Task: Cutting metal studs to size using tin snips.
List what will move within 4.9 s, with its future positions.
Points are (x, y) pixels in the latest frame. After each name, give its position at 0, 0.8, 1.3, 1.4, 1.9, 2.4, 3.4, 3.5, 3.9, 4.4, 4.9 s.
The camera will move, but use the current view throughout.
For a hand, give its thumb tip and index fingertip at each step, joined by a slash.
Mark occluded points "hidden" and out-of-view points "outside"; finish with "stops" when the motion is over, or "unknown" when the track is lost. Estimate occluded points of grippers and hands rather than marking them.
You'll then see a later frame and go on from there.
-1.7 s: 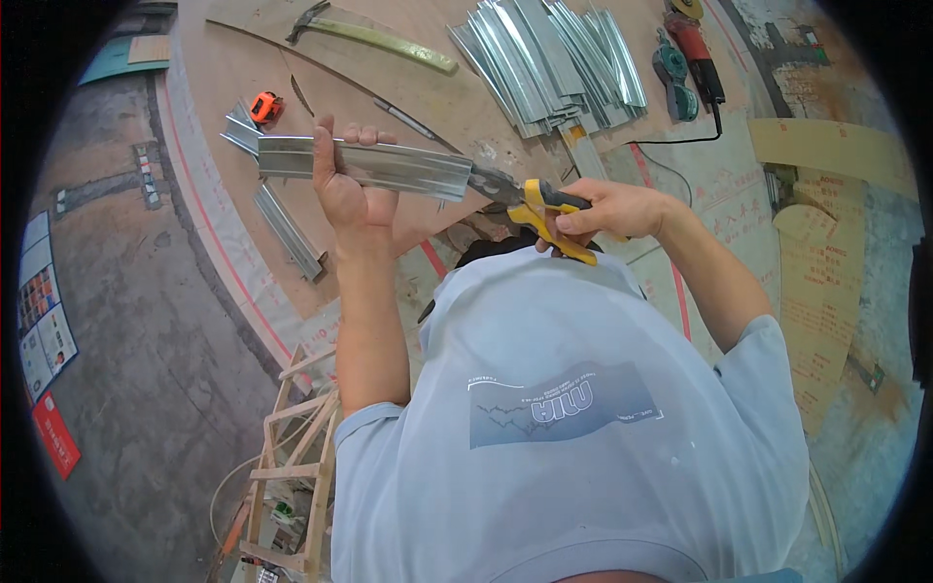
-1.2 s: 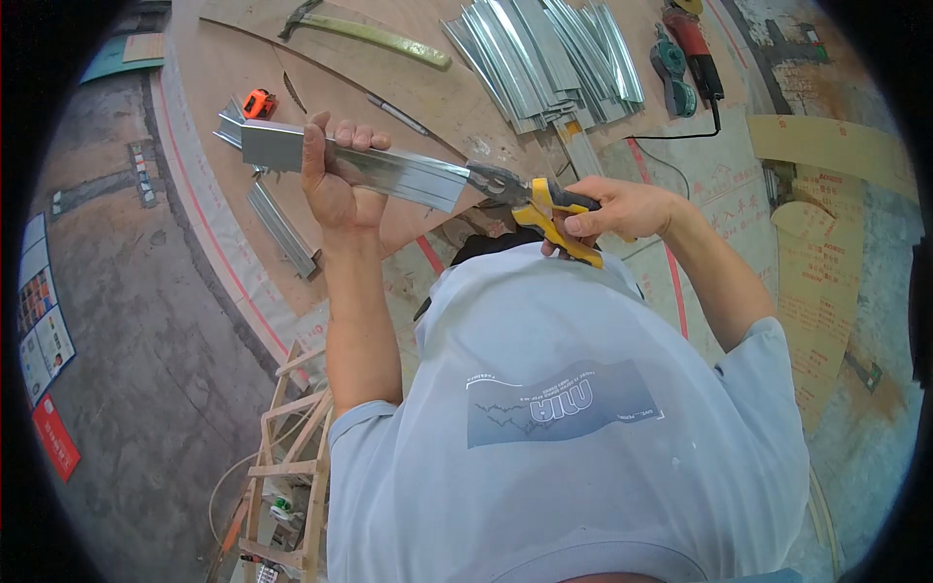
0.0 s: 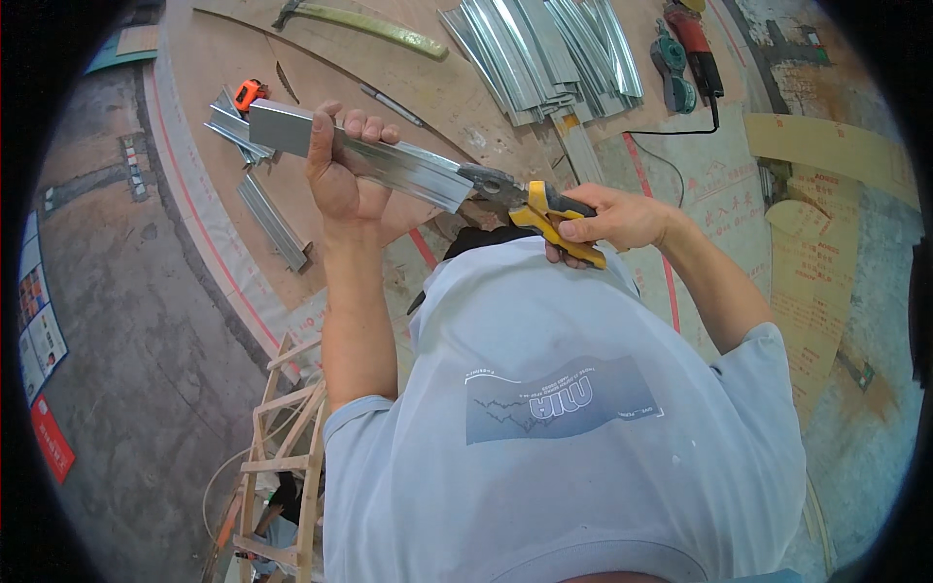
yellow and black tin snips: (536, 208) (523, 232) (548, 208) (549, 210) (578, 205) (653, 211) (661, 192) stops
short galvanized metal stud: (362, 154) (395, 154) (286, 216) (289, 212) (281, 218) stops
left hand: (314, 123)/(333, 110) (441, 140)/(442, 110) (297, 193)/(284, 201) (293, 198)/(274, 203) (484, 71)/(484, 56) (571, 168)/(583, 165) (496, 49)/(463, 37) (488, 44)/(455, 30) (605, 64)/(624, 59) (597, 69)/(597, 69) (572, 80)/(589, 76)
right hand: (555, 231)/(549, 240) (542, 254)/(565, 254) (563, 234)/(576, 238) (562, 236)/(576, 239) (584, 233)/(592, 237) (646, 225)/(637, 229) (653, 200)/(646, 207) (651, 195)/(644, 203) (648, 204)/(640, 211) (653, 197)/(645, 203) (653, 201)/(644, 204)

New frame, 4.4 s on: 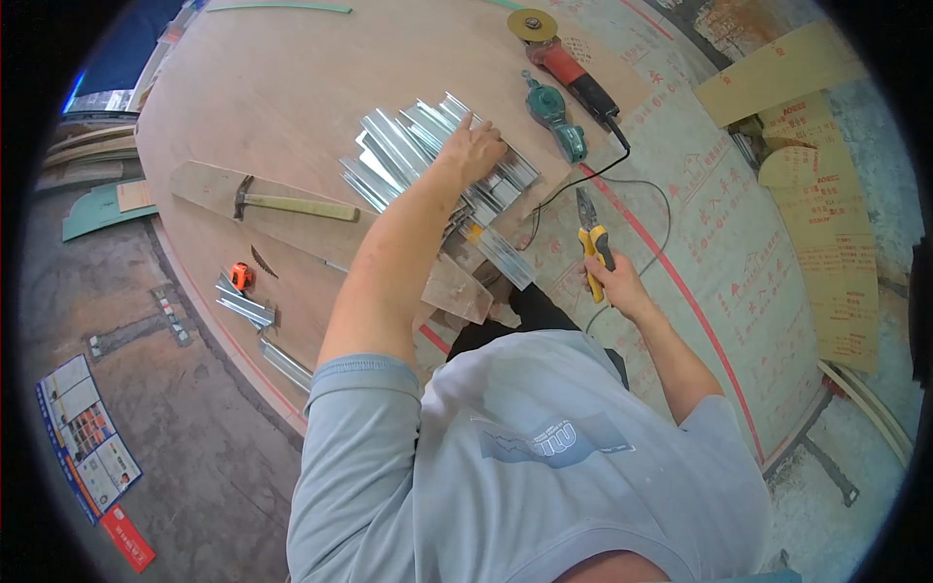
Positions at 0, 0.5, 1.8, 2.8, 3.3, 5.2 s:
yellow and black tin snips: (593, 240) (593, 246) (430, 327) (435, 323) (445, 300) (487, 320)
short galvanized metal stud: hidden (473, 162) (257, 387) (263, 387) (273, 399) (301, 375)
left hand: (493, 156)/(496, 154) (473, 180)/(487, 168) (237, 302)/(247, 309) (265, 291)/(272, 298) (303, 314)/(283, 314) (292, 346)/(268, 366)
right hand: (586, 259)/(585, 264) (586, 263)/(584, 267) (453, 359)/(452, 333) (453, 348)/(461, 334) (470, 324)/(481, 310) (497, 340)/(512, 337)

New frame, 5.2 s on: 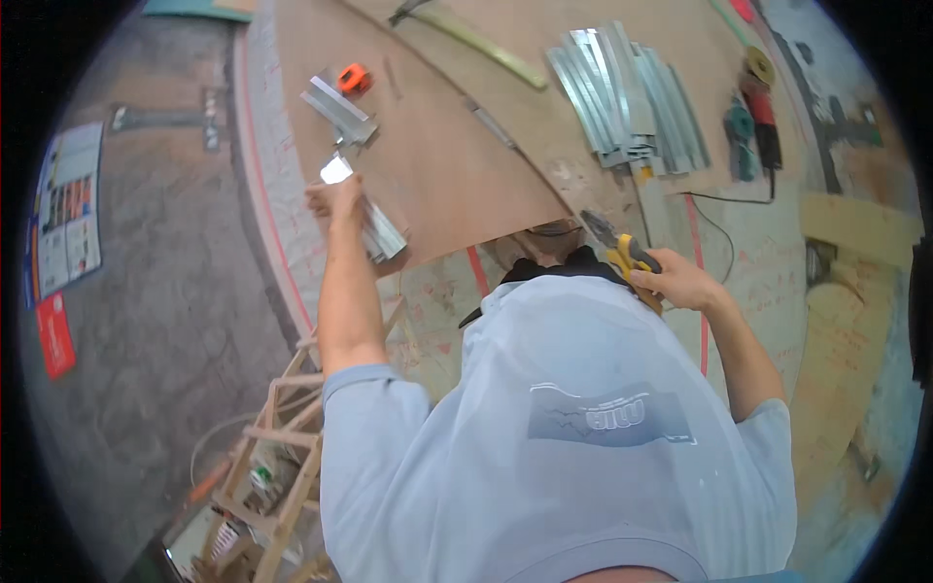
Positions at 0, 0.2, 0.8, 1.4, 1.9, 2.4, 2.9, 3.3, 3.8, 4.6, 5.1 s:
yellow and black tin snips: (622, 254) (628, 252) (662, 263) (668, 210) (606, 236) (607, 243) (605, 236) (607, 230) (598, 237) (594, 228) (596, 230)
short galvanized metal stud: (362, 208) (390, 185) stops
short galvanized metal stud: hidden hidden (646, 89) (617, 116) (508, 114) (513, 122) (514, 116) (517, 112) (594, 100) (477, 128) (480, 130)
left hand: (356, 178)/(315, 187) (472, 119)/(455, 91) (610, 74)/(637, 80) (591, 137)/(576, 114) (468, 77)/(465, 88) (485, 84)/(477, 94) (488, 84)/(481, 94) (491, 82)/(483, 89) (576, 130)/(548, 99) (414, 102)/(432, 73) (407, 109)/(431, 81)
right hand: (627, 276)/(632, 283) (632, 276)/(637, 284) (661, 279)/(657, 289) (662, 248)/(655, 245) (616, 279)/(614, 267) (611, 286)/(617, 276) (609, 278)/(618, 273) (609, 272)/(627, 275) (612, 272)/(628, 278) (610, 272)/(615, 262) (612, 270)/(615, 255)

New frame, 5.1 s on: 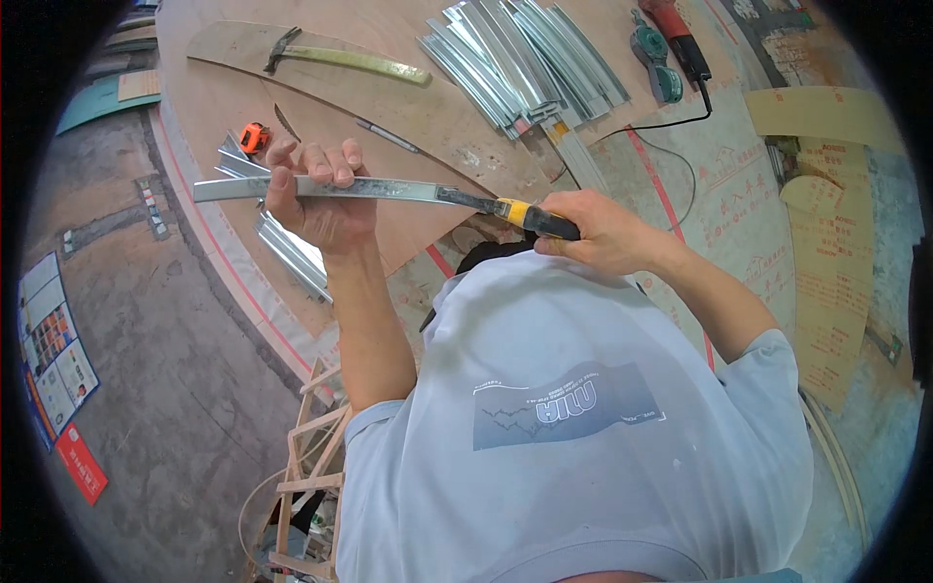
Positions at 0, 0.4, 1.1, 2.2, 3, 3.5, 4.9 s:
yellow and black tin snips: (512, 213) (522, 204) (554, 208) (587, 177) (542, 201) (534, 205) (534, 208)
short galvanized metal stud: (321, 188) (481, 155) (309, 238) stops
short galvanized metal stud: hidden hidden hidden (470, 106) (391, 158) (379, 155) (363, 171)
left hand: (273, 180)/(283, 145) (474, 170)/(453, 118) (309, 202)/(265, 206) (440, 110)/(460, 89) (428, 162)/(441, 161) (365, 115)/(360, 123) (351, 132)/(344, 149)
right hand: (540, 250)/(541, 231) (542, 229)/(551, 222) (567, 235)/(579, 231) (593, 217)/(599, 217) (569, 238)/(573, 218) (560, 244)/(561, 223) (552, 237)/(563, 227)

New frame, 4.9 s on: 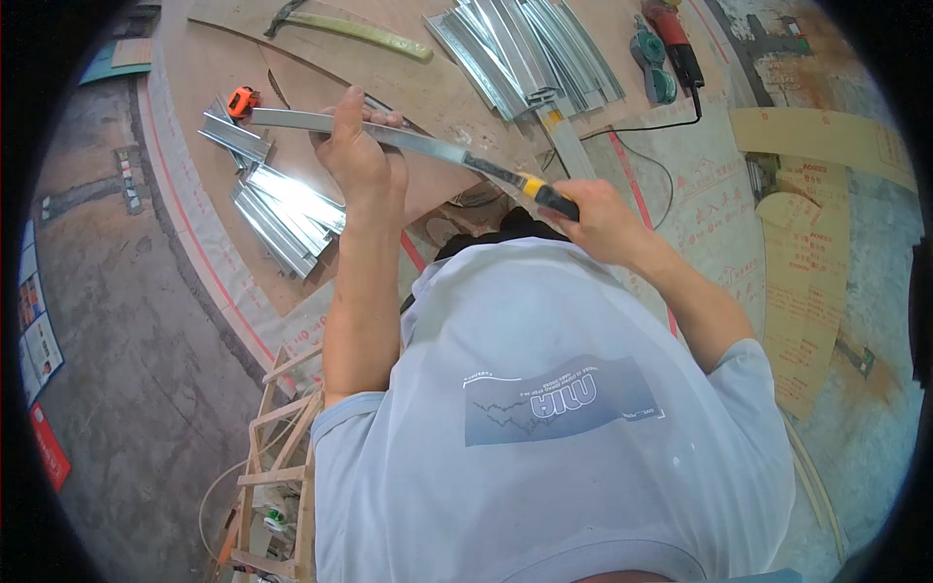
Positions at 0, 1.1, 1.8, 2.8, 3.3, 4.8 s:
yellow and black tin snips: (528, 187) (546, 198) (546, 197) (550, 202) (556, 199) (489, 187)
short galvanized metal stud: (360, 131) (544, 57) (576, 14) (284, 175) (301, 175) (301, 175)
left hand: (354, 89)/(343, 107) (300, 103)/(327, 82) (288, 104)/(320, 80) (302, 145)/(286, 141) (312, 137)/(279, 134) (306, 78)/(307, 91)
right hand: (544, 217)/(555, 208) (571, 227)/(568, 234) (573, 230)/(567, 235) (569, 232)/(586, 232) (568, 227)/(581, 236) (508, 227)/(509, 205)

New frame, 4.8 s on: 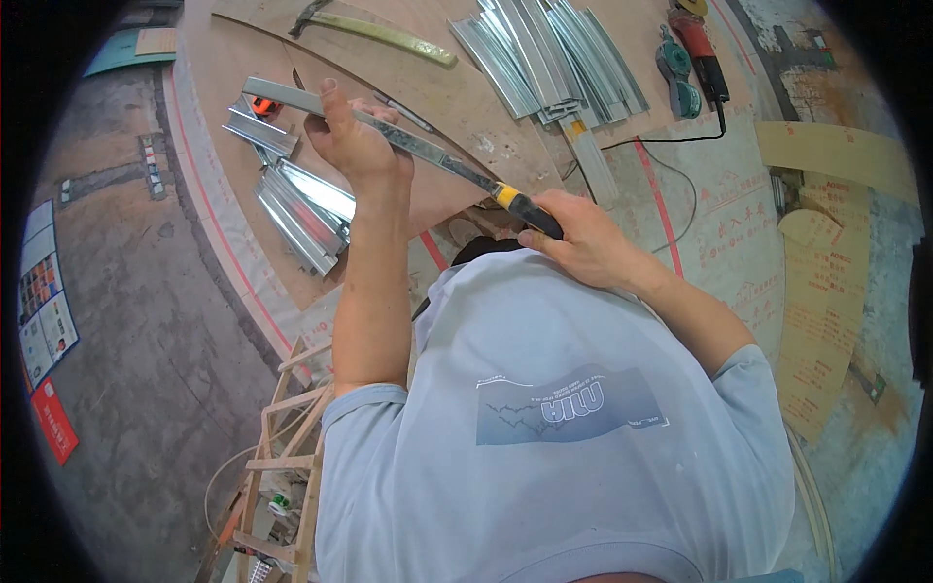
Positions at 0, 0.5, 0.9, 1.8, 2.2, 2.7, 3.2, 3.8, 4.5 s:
yellow and black tin snips: (507, 198) (515, 196) (523, 170) (554, 206) (554, 207) (553, 212) (537, 248) (569, 212) (613, 216)
short galvanized metal stud: (357, 121) (356, 127) (425, 124) (386, 138) (402, 131) (402, 137) (463, 130) (308, 223) (309, 198)
left hand: (329, 85)/(330, 97) (337, 91)/(339, 106) (464, 116)/(420, 109) (323, 103)/(349, 95) (339, 99)/(366, 90) (343, 103)/(370, 92) (479, 109)/(488, 89) (299, 190)/(261, 212) (546, 49)/(517, 46)
right hand: (524, 240)/(527, 218) (525, 231)/(536, 221) (546, 204)/(553, 197) (576, 237)/(584, 240) (575, 239)/(574, 246) (575, 243)/(574, 251) (554, 266)/(578, 269) (580, 233)/(592, 239) (616, 232)/(612, 242)

